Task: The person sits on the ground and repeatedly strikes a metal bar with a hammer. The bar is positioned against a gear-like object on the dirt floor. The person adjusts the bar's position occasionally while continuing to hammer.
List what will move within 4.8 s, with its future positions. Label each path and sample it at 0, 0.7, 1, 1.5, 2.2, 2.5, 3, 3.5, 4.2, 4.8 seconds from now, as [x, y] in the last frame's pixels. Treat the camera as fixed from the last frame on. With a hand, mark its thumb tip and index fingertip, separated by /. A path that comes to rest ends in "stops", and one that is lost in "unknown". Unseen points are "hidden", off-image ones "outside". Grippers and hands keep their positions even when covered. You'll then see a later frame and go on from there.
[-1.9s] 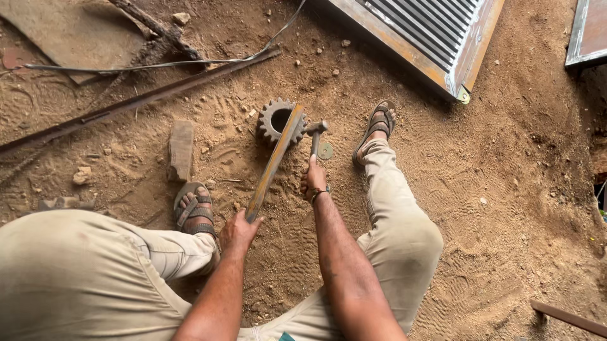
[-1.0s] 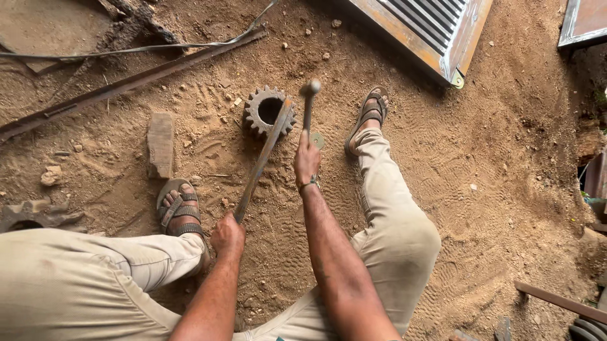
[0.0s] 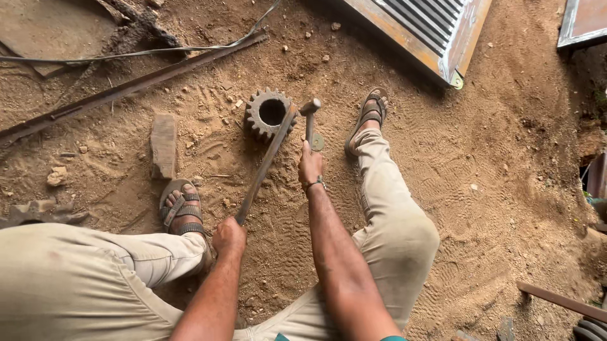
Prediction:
hammer: [309, 130] [299, 122] [319, 117] [324, 109] [321, 111] [298, 132] [312, 117] [303, 127] stops
left hand: [240, 231]/[235, 229] [238, 230]/[233, 227] [241, 230]/[237, 230] [244, 229]/[239, 229] [244, 231]/[238, 231] [243, 230]/[237, 232] [233, 228]/[228, 221] [229, 225]/[225, 223] [229, 229]/[224, 215] [238, 226]/[230, 212]
right hand: [307, 144]/[302, 159] [303, 138]/[297, 157] [315, 142]/[305, 147] [321, 131]/[309, 146] [319, 131]/[308, 147] [299, 146]/[294, 164] [313, 133]/[304, 150] [304, 143]/[299, 159] stops

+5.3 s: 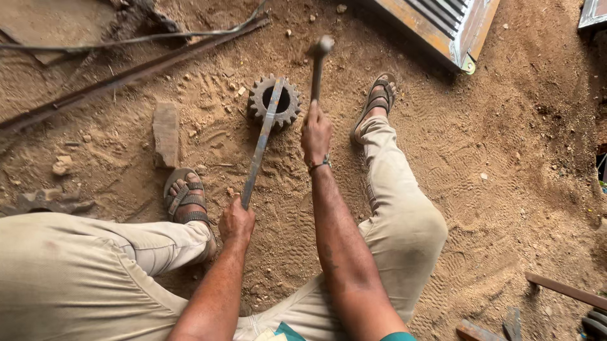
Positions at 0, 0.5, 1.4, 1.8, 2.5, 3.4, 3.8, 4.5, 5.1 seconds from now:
rusty angle iron bar: [262, 145] [261, 143] [256, 120] [257, 140] [278, 170] [273, 172] [287, 169] [285, 150] [289, 150]
hammer: [316, 81] [303, 106] [303, 127] [302, 129] [299, 140] [321, 88] [393, 71] [428, 112] [430, 112]
left hand: [245, 206]/[240, 204] [246, 203]/[238, 200] [248, 198]/[245, 196] [250, 203]/[244, 202] [289, 225]/[283, 220] [290, 147]/[300, 157] [295, 174]/[293, 173] [294, 153]/[296, 160] [289, 150]/[295, 151]
right hand: [316, 105]/[307, 122] [304, 119]/[299, 137] [303, 141]/[298, 159] [300, 144]/[295, 161] [295, 143]/[287, 147] [296, 117]/[295, 113] [358, 87]/[358, 81] [426, 95]/[429, 108] [433, 97]/[430, 106]

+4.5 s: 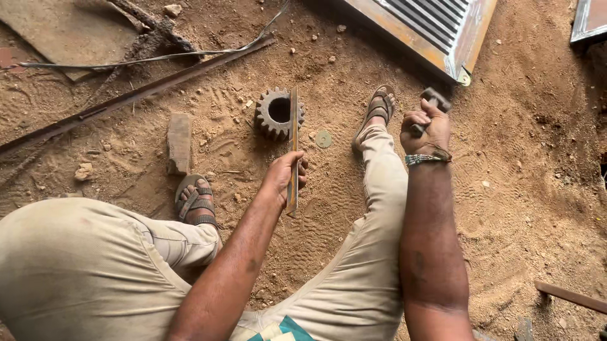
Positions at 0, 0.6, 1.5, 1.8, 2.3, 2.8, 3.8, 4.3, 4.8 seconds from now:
rusty angle iron bar: [294, 150] [298, 149] [292, 146] [292, 144] [290, 142] [288, 143] [288, 144] [282, 134] [280, 136]
hammer: [427, 113] [428, 112] [426, 110] [426, 110] [423, 110] [420, 111] [401, 107] [344, 110] [308, 139]
left hand: [302, 152]/[304, 159] [297, 150]/[303, 151] [285, 147]/[304, 149] [283, 145]/[309, 151] [285, 149]/[308, 150] [282, 149]/[304, 153] [292, 157]/[297, 163] [278, 185]/[270, 181] [270, 186]/[267, 192]
right hand: [424, 97]/[428, 109] [430, 98]/[429, 107] [430, 95]/[425, 104] [430, 97]/[423, 105] [427, 96]/[420, 104] [422, 96]/[415, 103] [397, 101]/[395, 103] [331, 134]/[337, 126] [308, 158]/[309, 170]

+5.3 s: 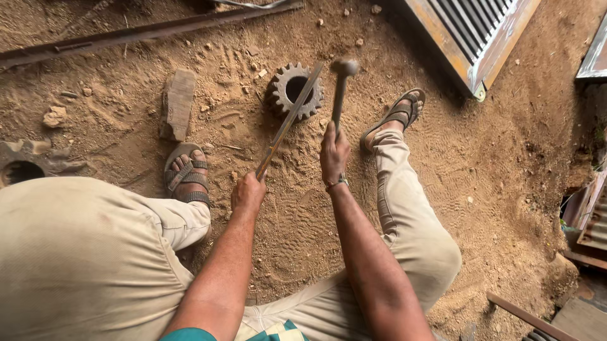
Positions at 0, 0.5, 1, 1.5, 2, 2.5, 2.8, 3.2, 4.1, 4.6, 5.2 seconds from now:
rusty angle iron bar: [288, 123] [289, 124] [291, 129] [287, 128] [284, 132] [287, 133] [291, 132] [286, 131] [282, 136] [286, 135] [291, 124]
hammer: [338, 102] [341, 92] [338, 93] [334, 111] [328, 104] [333, 105] [369, 81] [361, 92] [336, 107] [324, 133] [308, 158]
left hand: [262, 178]/[257, 182] [264, 177]/[259, 187] [262, 179]/[257, 187] [262, 178]/[256, 186] [259, 181]/[253, 187] [260, 183]/[254, 189] [259, 183]/[253, 190] [257, 184]/[252, 190] [258, 183]/[249, 188] [266, 173]/[259, 186] [268, 168]/[264, 177]
right hand: [332, 125]/[326, 136] [335, 117]/[325, 129] [333, 113]/[325, 127] [331, 125]/[325, 141] [327, 119]/[319, 131] [327, 118]/[323, 132] [357, 104]/[347, 112] [354, 109]/[341, 122] [328, 123]/[324, 138] [316, 140]/[315, 159] [306, 160]/[303, 172]

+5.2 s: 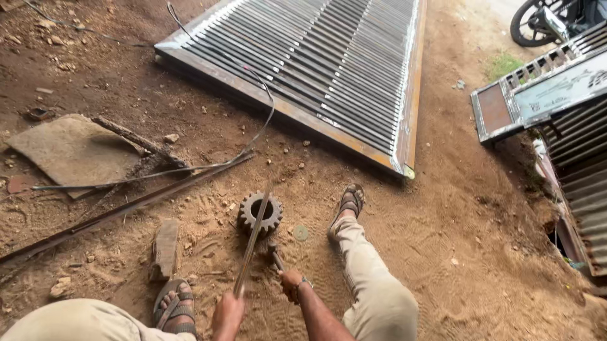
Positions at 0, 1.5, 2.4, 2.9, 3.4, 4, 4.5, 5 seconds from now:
rusty angle iron bar: [253, 239] [270, 220] [264, 230] [265, 231] [265, 230] [264, 226] stops
left hand: [241, 286]/[241, 296] [270, 219]/[284, 228] [274, 231]/[278, 236] [278, 231]/[277, 240] [260, 223]/[278, 238] [248, 221]/[280, 232] stops
right hand: [277, 267]/[278, 279] [264, 266]/[264, 276] [268, 263]/[272, 273] [270, 260]/[270, 271] [269, 258]/[269, 269] [267, 255]/[265, 264] [266, 253]/[262, 261] [265, 253]/[259, 260]

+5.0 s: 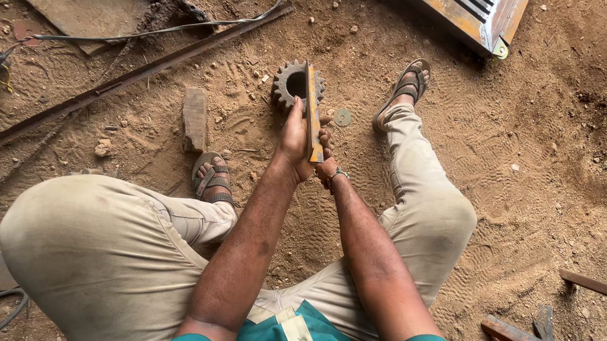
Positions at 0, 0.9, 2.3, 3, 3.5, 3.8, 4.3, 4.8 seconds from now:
left hand: [293, 101]/[331, 120] [295, 100]/[331, 118] [288, 99]/[326, 115] [290, 99]/[321, 113] [308, 117]/[319, 130] [309, 134]/[314, 142] [308, 117]/[324, 118] [304, 117]/[321, 117]
right hand: [309, 147]/[301, 154] [311, 146]/[305, 150] [310, 148]/[308, 148] [305, 151]/[302, 149] [312, 158]/[310, 160] [319, 158]/[316, 163] [311, 154]/[312, 164] [315, 163]/[315, 169]

